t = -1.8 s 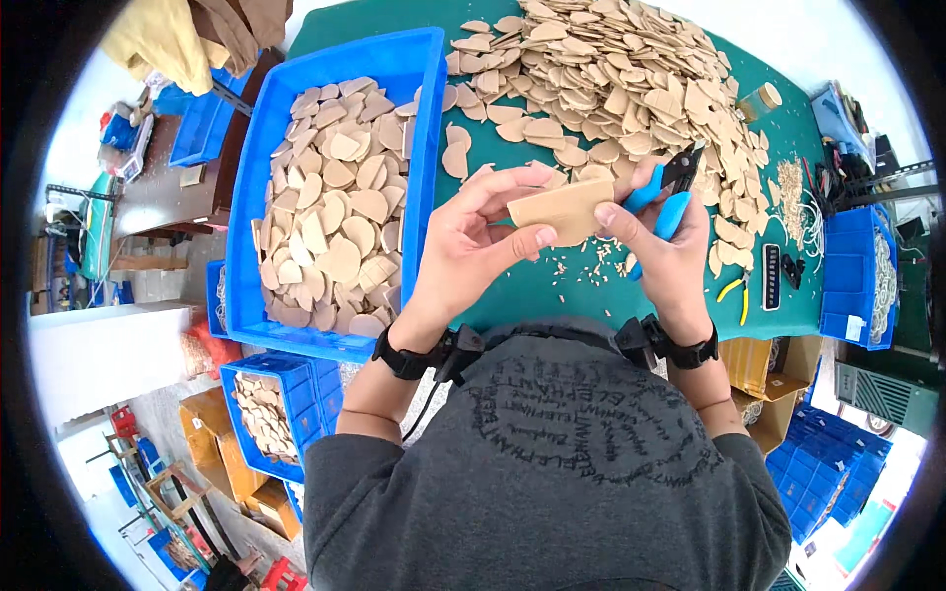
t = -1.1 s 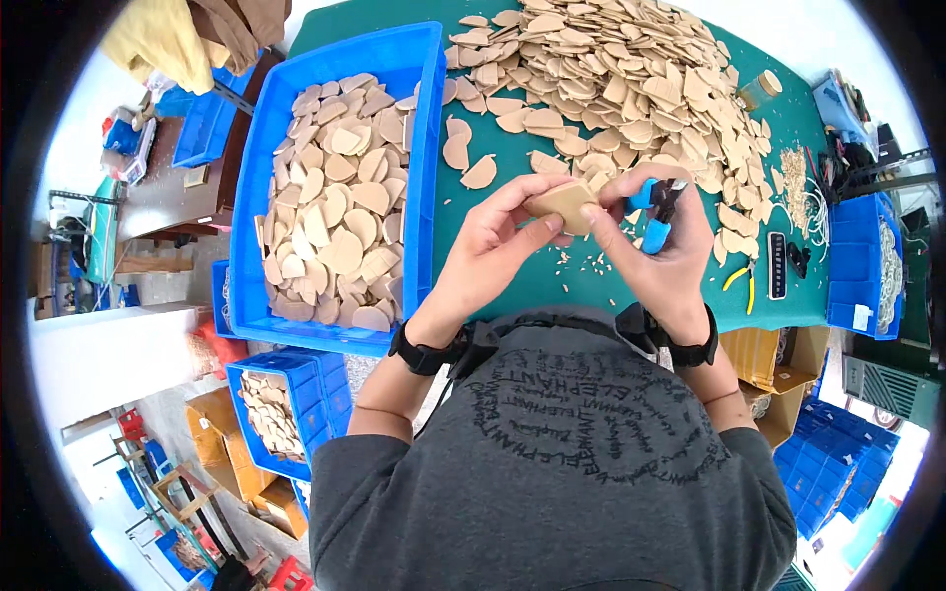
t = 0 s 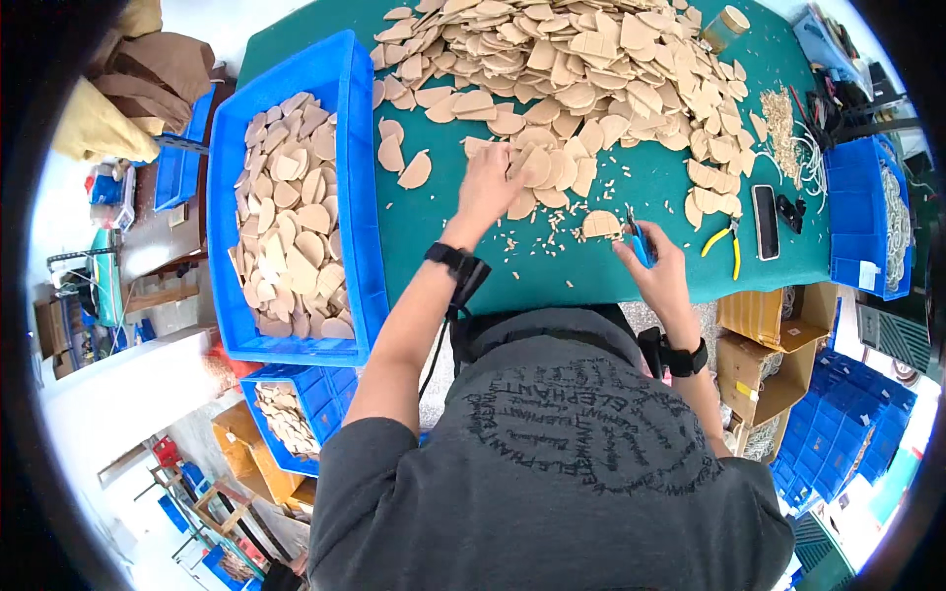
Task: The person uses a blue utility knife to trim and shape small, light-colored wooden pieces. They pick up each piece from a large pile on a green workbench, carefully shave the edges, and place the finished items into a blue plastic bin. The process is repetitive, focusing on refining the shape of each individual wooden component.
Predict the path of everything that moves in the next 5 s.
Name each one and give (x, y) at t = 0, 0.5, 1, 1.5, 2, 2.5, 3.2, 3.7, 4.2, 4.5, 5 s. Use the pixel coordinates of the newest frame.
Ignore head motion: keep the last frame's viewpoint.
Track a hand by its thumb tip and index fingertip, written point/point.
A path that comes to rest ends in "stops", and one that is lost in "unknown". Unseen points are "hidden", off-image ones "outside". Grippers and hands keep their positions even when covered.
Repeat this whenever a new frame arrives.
blue-handled cutters: (639, 241) (650, 223) (653, 236) (611, 230) (574, 224) (574, 220) (598, 205) (625, 216) (612, 215) (594, 212) (591, 214)
half-round wooden piece: (523, 163) (595, 209) (598, 232) (547, 223) (509, 215) (512, 210) (484, 224) hidden hidden hidden hidden
half-round wooden piece: hidden hidden hidden (546, 171) (546, 171) (546, 171) (546, 171) (546, 171) (553, 168) (537, 197) (529, 199)
left hand: (528, 169)/(512, 156) (609, 197)/(618, 191) (627, 236)/(624, 210) (572, 230)/(571, 203) (531, 223)/(535, 202) (533, 217)/(534, 199) (510, 205)/(508, 223) (354, 157)/(342, 157) (561, 176)/(566, 168) (554, 191)/(560, 174) (549, 203)/(546, 180)
right hand: (616, 246)/(632, 228) (638, 236)/(628, 220) (641, 258)/(630, 227) (592, 251)/(587, 221) (558, 241)/(548, 214) (561, 237)/(554, 215) (580, 220)/(571, 205) (609, 220)/(606, 211) (594, 222)/(599, 206) (574, 224)/(578, 200) (568, 226)/(571, 199)

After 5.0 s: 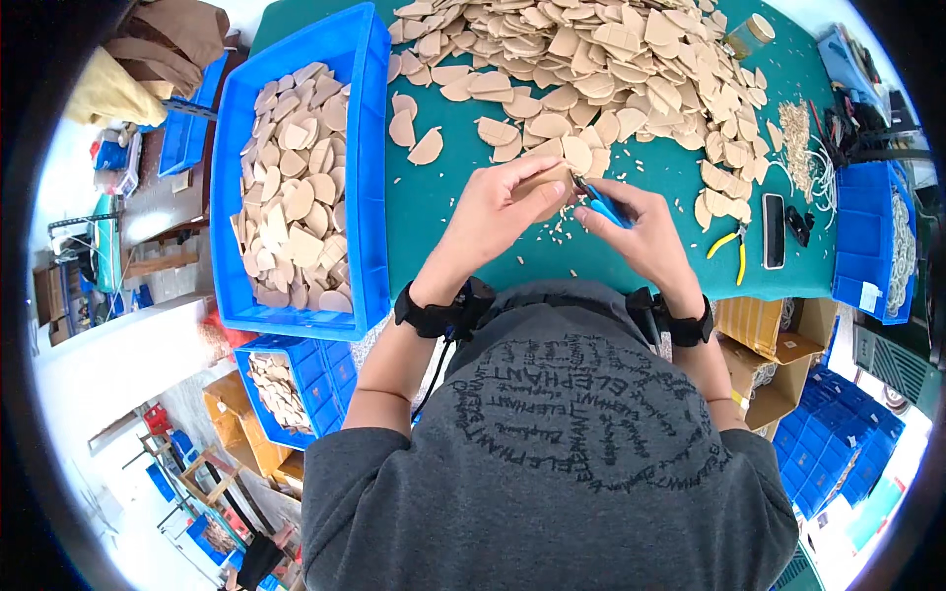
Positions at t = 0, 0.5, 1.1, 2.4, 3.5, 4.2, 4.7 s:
right hand: (579, 214)/(584, 188) (580, 218)/(581, 193) (599, 208)/(599, 201) (582, 214)/(582, 191) (580, 225)/(586, 195) stops

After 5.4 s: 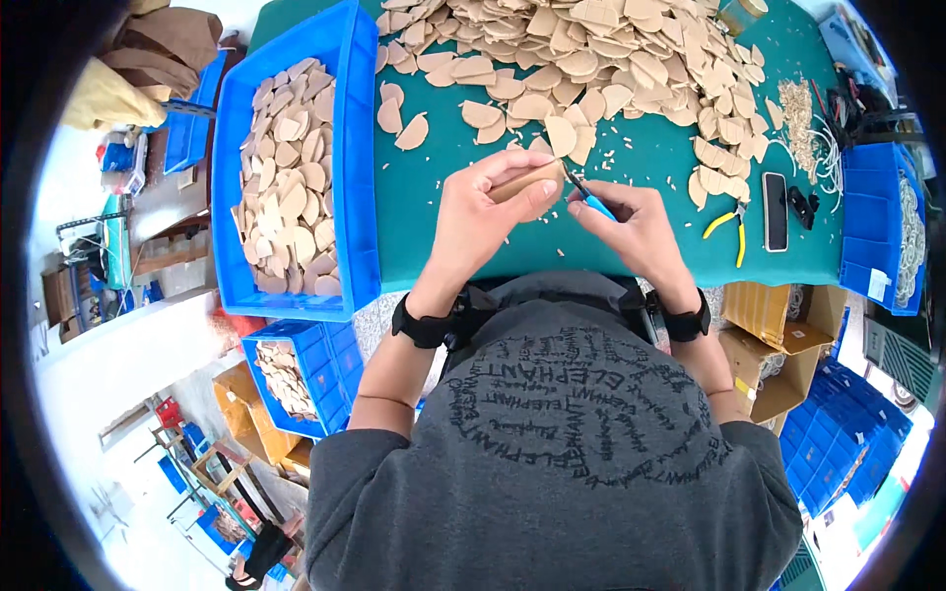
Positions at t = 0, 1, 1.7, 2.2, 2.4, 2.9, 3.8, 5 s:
blue-handled cutters: (591, 199) (666, 204) (583, 222) (543, 220) (540, 213) (575, 169) (575, 183) (548, 175)
half-round wooden piece: hidden (597, 194) (531, 202) (479, 210) (473, 206) (450, 189) hidden hidden
half-round wooden piece: hidden (509, 160) (509, 160) (509, 160) (509, 160) (509, 160) (514, 156) (487, 166)
left hand: (554, 188)/(550, 162) (588, 188)/(591, 165) (540, 189)/(546, 179) (494, 202)/(494, 182) (489, 196)/(489, 175) (462, 160)/(476, 160) (527, 160)/(530, 153) (507, 165)/(507, 155)
right hand: (576, 210)/(575, 197) (648, 206)/(651, 197) (564, 229)/(569, 213) (523, 229)/(527, 214) (520, 225)/(526, 212) (555, 177)/(557, 175) (557, 190)/(567, 176) (528, 185)/(534, 169)

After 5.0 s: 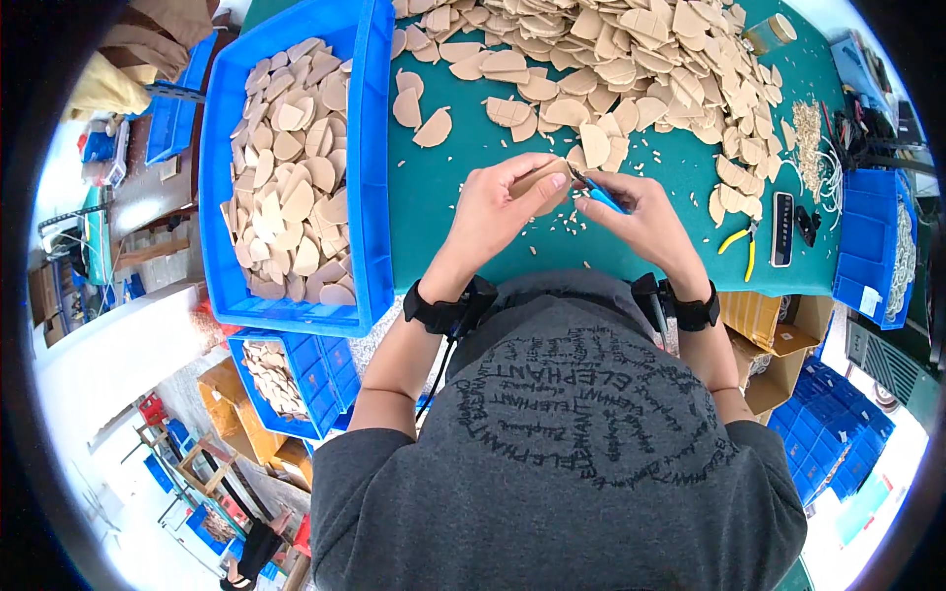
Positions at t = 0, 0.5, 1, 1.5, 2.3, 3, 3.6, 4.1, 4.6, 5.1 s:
blue-handled cutters: (599, 194) (598, 195) (611, 186) (654, 189) (607, 185) (591, 194) (591, 195) (633, 190) (637, 196) (611, 202)
half-round wooden piece: (594, 143) (594, 143) (594, 143) (594, 143) (542, 169) (531, 174) (533, 174) hidden hidden hidden
left hand: (560, 181)/(556, 167) (564, 183)/(556, 165) (546, 180)/(543, 191) (450, 112)/(438, 105) (554, 151)/(563, 150) (553, 176)/(556, 168) (554, 177)/(553, 175) (275, 155)/(279, 162) (521, 174)/(523, 158) (550, 180)/(544, 178)
right hand: (581, 203)/(581, 184) (583, 207)/(583, 193) (592, 194)/(590, 182) (638, 192)/(637, 184) (587, 194)/(592, 171) (572, 208)/(575, 182) (575, 206)/(576, 189) (618, 196)/(615, 190) (617, 200)/(618, 187) (596, 211)/(596, 195)

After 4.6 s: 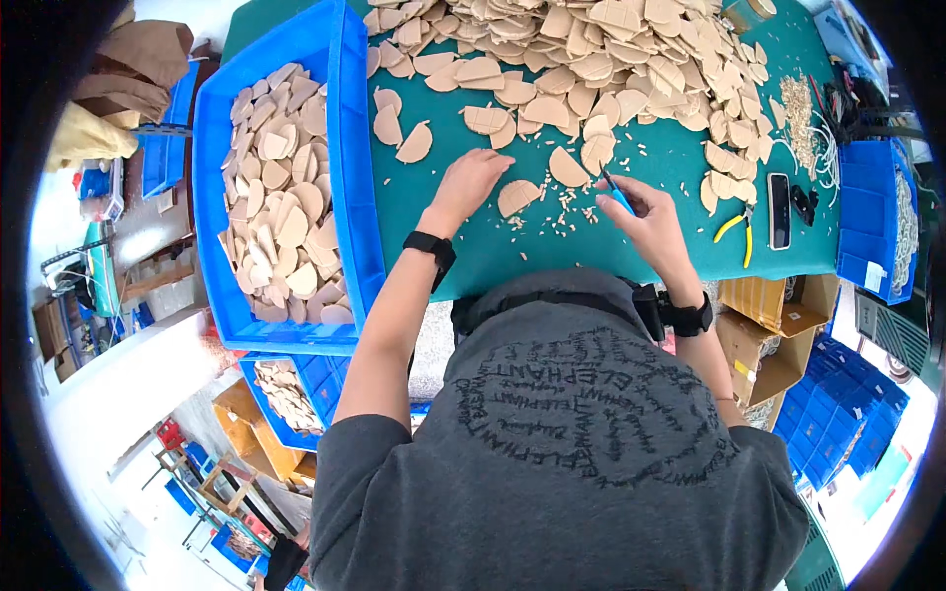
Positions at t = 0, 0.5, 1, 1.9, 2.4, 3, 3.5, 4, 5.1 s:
blue-handled cutters: (621, 195) (594, 203) (575, 211) (575, 208) (576, 206) (603, 218) (626, 226) (611, 214) (625, 235)
half-round wooden piece: (517, 197) (506, 185) (492, 221) (486, 228) (489, 229) (352, 257) hidden hidden hidden
half-round wooden piece: (415, 143) (415, 143) (415, 143) (415, 143) (415, 143) (415, 143) (416, 141) (536, 201) (568, 231)
left hand: (506, 180)/(508, 164) (531, 186)/(527, 184) (529, 194)/(525, 174) (534, 199)/(527, 178) (531, 202)/(525, 181) (354, 194)/(363, 219) (419, 137)/(403, 122) (555, 189)/(558, 173) (595, 237)/(581, 206)
right hand: (600, 201)/(602, 187) (578, 215)/(580, 197) (559, 227)/(556, 204) (559, 225)/(559, 205) (560, 223)/(562, 205) (587, 229)/(585, 218) (610, 232)/(611, 215) (591, 229)/(593, 200) (613, 252)/(606, 228)

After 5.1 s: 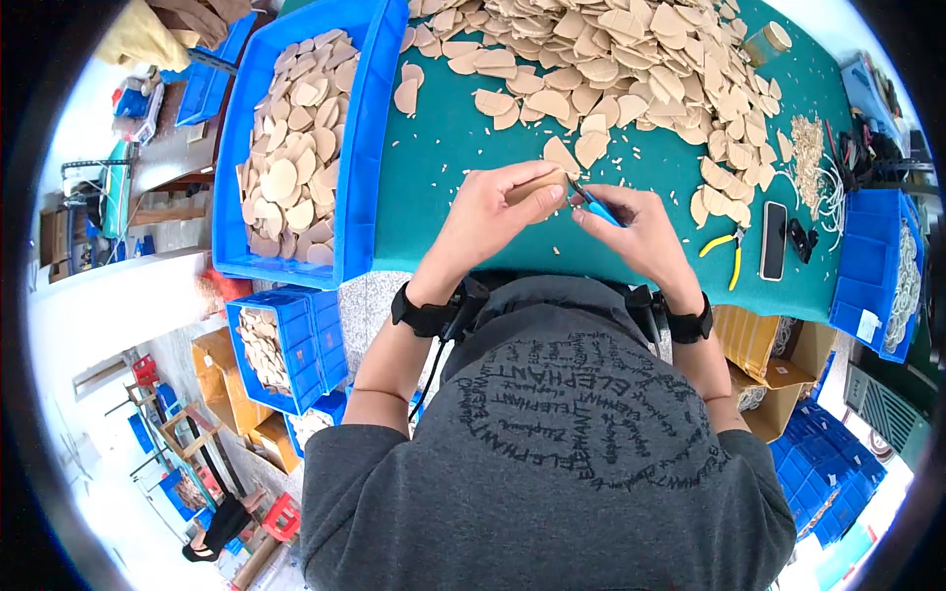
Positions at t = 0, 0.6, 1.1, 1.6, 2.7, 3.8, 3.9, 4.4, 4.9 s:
blue-handled cutters: (594, 205) (577, 186) (618, 186) (627, 206) (575, 177) (567, 175) (568, 176) (588, 174) (594, 141)
half-round wooden piece: (537, 189) (516, 182) hidden hidden hidden hidden hidden hidden hidden
half-round wooden piece: (560, 155) (560, 155) (560, 155) (554, 157) (516, 149) (503, 147) (503, 147) (458, 167) hidden
left hand: (560, 195)/(555, 172) (532, 173)/(534, 170) (296, 106)/(292, 108) (550, 175)/(557, 153) (539, 146)/(532, 134) (530, 155)/(525, 139) (530, 155)/(525, 139) (472, 134)/(463, 161) (264, 150)/(265, 150)
right hand: (578, 218)/(578, 199) (560, 193)/(561, 183) (602, 187)/(603, 183) (612, 206)/(616, 196) (554, 184)/(563, 164) (548, 181)/(553, 174) (547, 181)/(553, 174) (572, 178)/(574, 176) (589, 150)/(603, 133)

